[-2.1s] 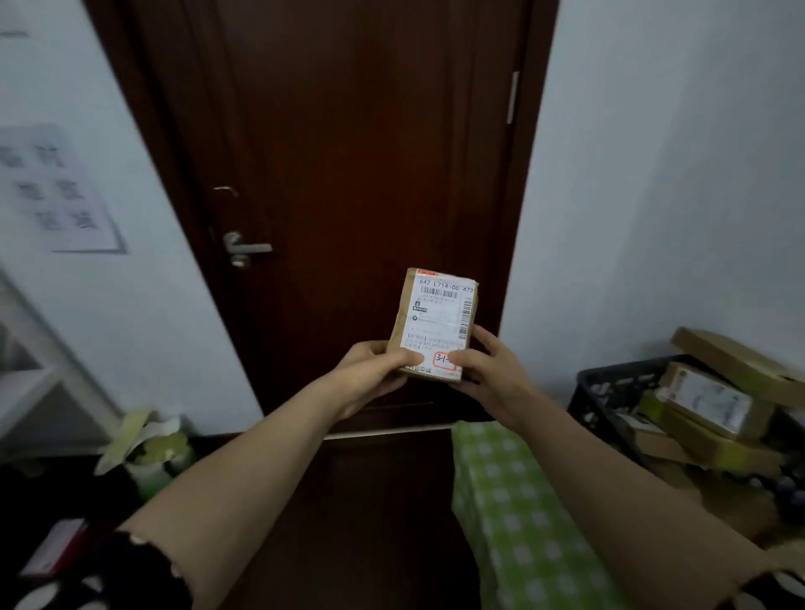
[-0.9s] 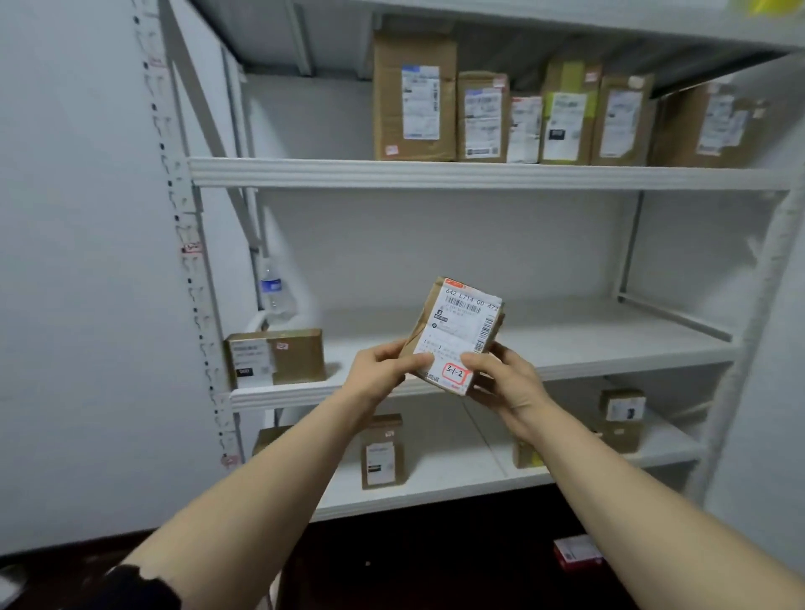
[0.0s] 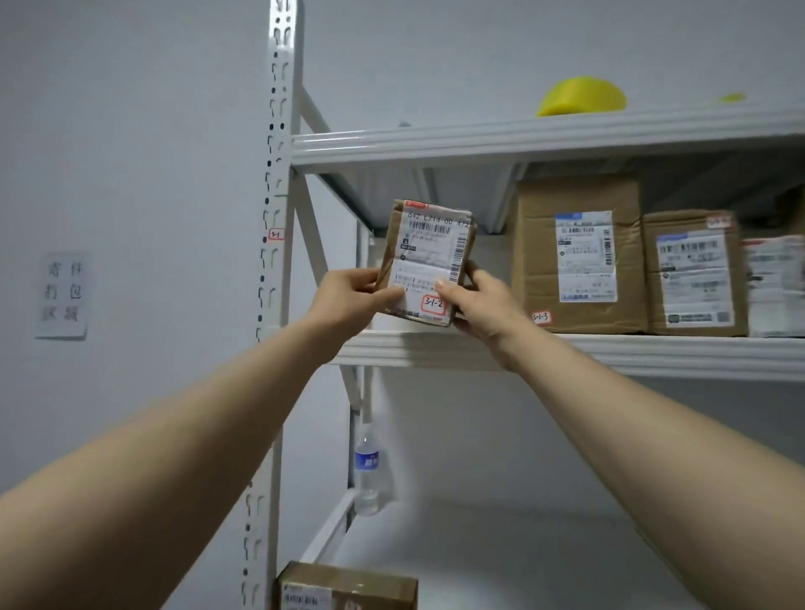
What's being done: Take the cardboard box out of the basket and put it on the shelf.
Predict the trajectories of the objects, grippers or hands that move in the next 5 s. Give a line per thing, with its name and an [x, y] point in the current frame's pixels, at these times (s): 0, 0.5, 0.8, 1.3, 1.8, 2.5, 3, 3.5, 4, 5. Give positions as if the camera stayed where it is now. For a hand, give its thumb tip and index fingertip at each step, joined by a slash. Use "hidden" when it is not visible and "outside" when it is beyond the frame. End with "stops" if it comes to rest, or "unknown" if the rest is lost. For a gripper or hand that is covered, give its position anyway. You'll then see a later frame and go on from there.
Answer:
small cardboard box with red-topped white label: [426, 263] [422, 285] [425, 286] [422, 282] hidden hidden hidden hidden hidden hidden
left hand: [399, 289]/[401, 278] [402, 314]/[400, 311] [406, 318]/[397, 323] [433, 314]/[422, 270] outside unknown
right hand: [434, 284]/[435, 266] [420, 304]/[430, 299] [425, 311]/[432, 313] [473, 303]/[497, 274] outside unknown

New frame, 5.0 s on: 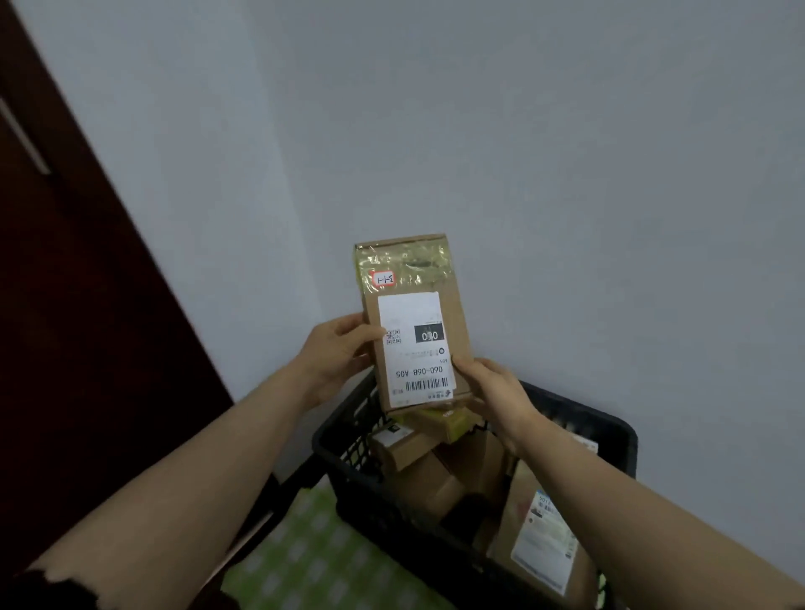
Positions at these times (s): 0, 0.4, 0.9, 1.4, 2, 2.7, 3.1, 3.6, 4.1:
flat cardboard box with taped end: [413, 323] [305, 407] [28, 475] outside outside hidden hidden hidden hidden
left hand: [384, 333]/[392, 323] [244, 413]/[110, 348] outside outside outside unknown
right hand: [452, 359]/[446, 367] [348, 444]/[350, 393] [122, 423]/[226, 299] outside outside unknown

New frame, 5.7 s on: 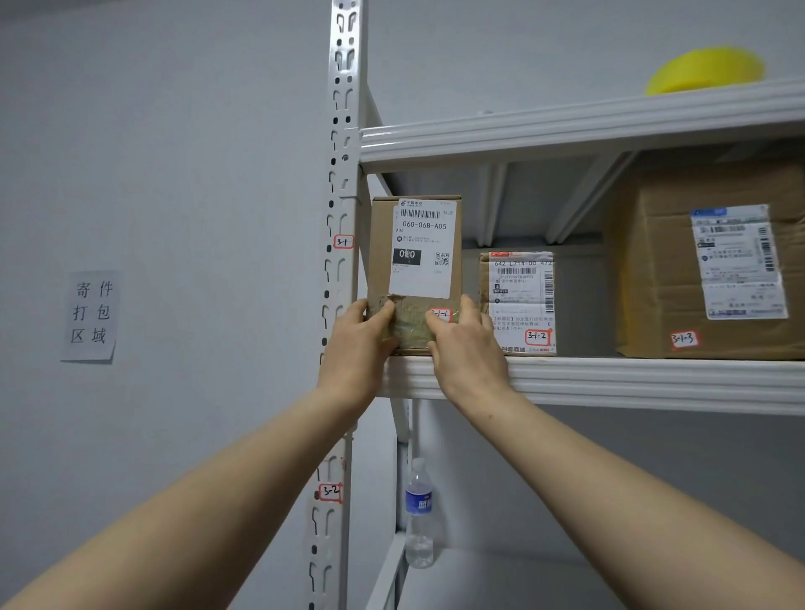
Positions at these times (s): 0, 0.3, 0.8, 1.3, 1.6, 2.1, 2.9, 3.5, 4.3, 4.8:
left hand: [393, 329]/[393, 298] [391, 333]/[388, 301] [393, 335]/[393, 294] [396, 338]/[385, 292] [397, 340]/[372, 283] [399, 333]/[389, 271] unknown
right hand: [443, 336]/[430, 311] [446, 342]/[430, 316] [443, 342]/[437, 316] [443, 345]/[436, 312] [439, 346]/[438, 309] [439, 335]/[459, 287] unknown

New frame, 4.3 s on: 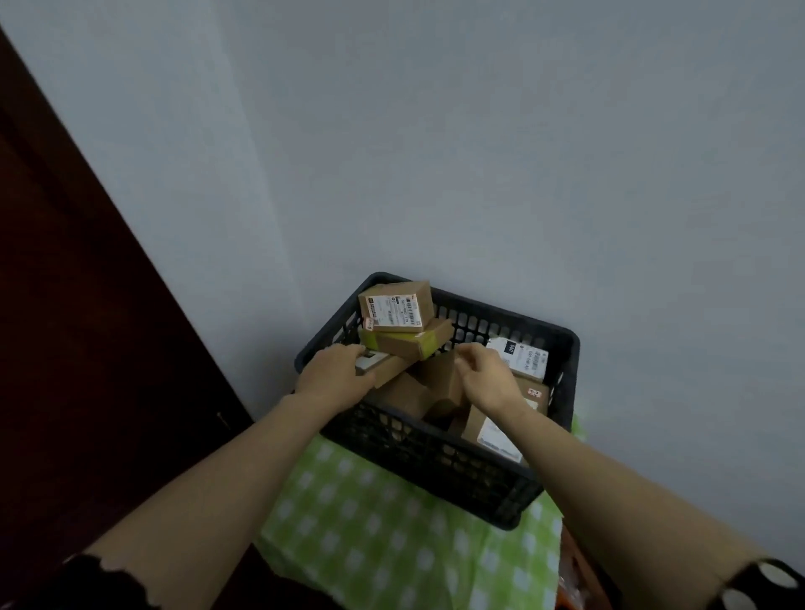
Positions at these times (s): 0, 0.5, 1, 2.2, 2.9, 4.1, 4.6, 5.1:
small cardboard box labeled 3-1-8: [396, 308] [393, 301] [395, 307] [1, 429] hidden hidden hidden hidden
left hand: [375, 367]/[365, 345] [368, 318]/[371, 315] [346, 308]/[352, 303] outside unknown
right hand: [457, 356]/[455, 346] [405, 313]/[425, 284] [405, 307]/[420, 283] [55, 450]/[87, 408] unknown

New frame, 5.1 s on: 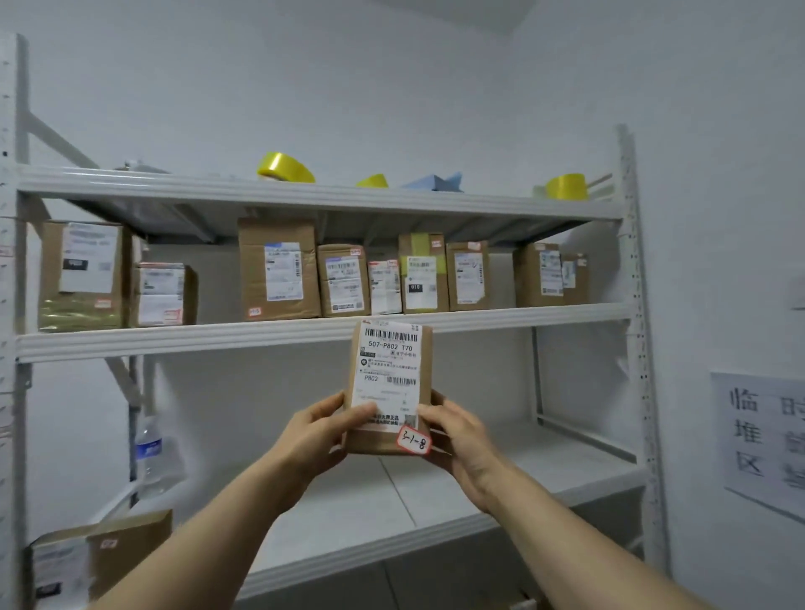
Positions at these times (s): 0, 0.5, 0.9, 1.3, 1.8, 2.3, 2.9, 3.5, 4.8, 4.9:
small cardboard box labeled 3-1-8: [389, 387] [516, 336] [555, 296] [531, 279] [498, 280] [488, 280] stops
left hand: [375, 409]/[379, 396] [512, 340]/[509, 333] [561, 304]/[548, 294] [538, 287]/[533, 281] [513, 298]/[509, 281] [509, 298]/[506, 294] [521, 284]/[516, 271] [545, 260]/[546, 233] [596, 293]/[596, 277] [614, 316]/[612, 300]
right hand: [412, 407]/[403, 390] [538, 347]/[532, 335] [586, 304]/[582, 292] [560, 288]/[555, 278] [528, 289]/[525, 280] [519, 297]/[526, 281] [538, 290]/[539, 272] [575, 280]/[574, 284] [617, 302]/[631, 293] [640, 320]/[655, 312]

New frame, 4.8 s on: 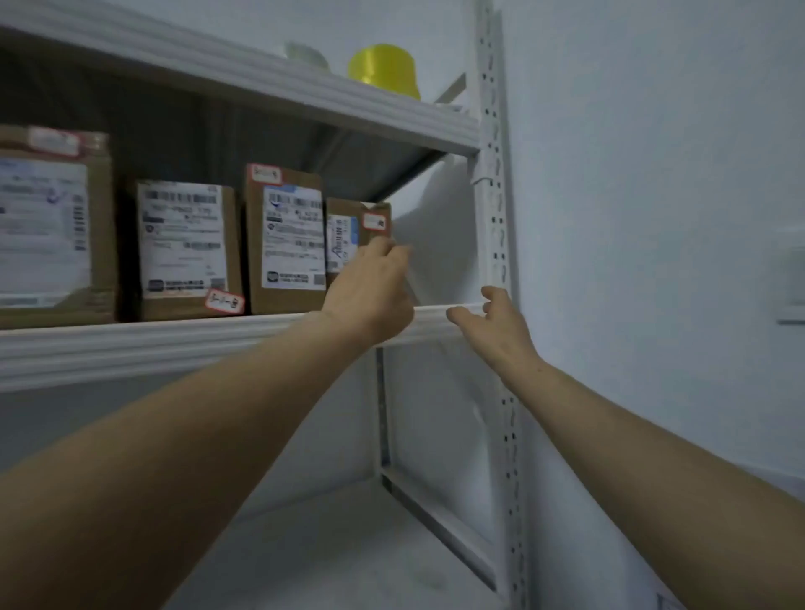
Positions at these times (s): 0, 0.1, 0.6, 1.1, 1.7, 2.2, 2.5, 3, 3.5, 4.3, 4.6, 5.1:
left hand: [399, 285]/[406, 249] [434, 341]/[437, 300] unknown
right hand: [450, 306]/[484, 286] [490, 348]/[524, 327] unknown

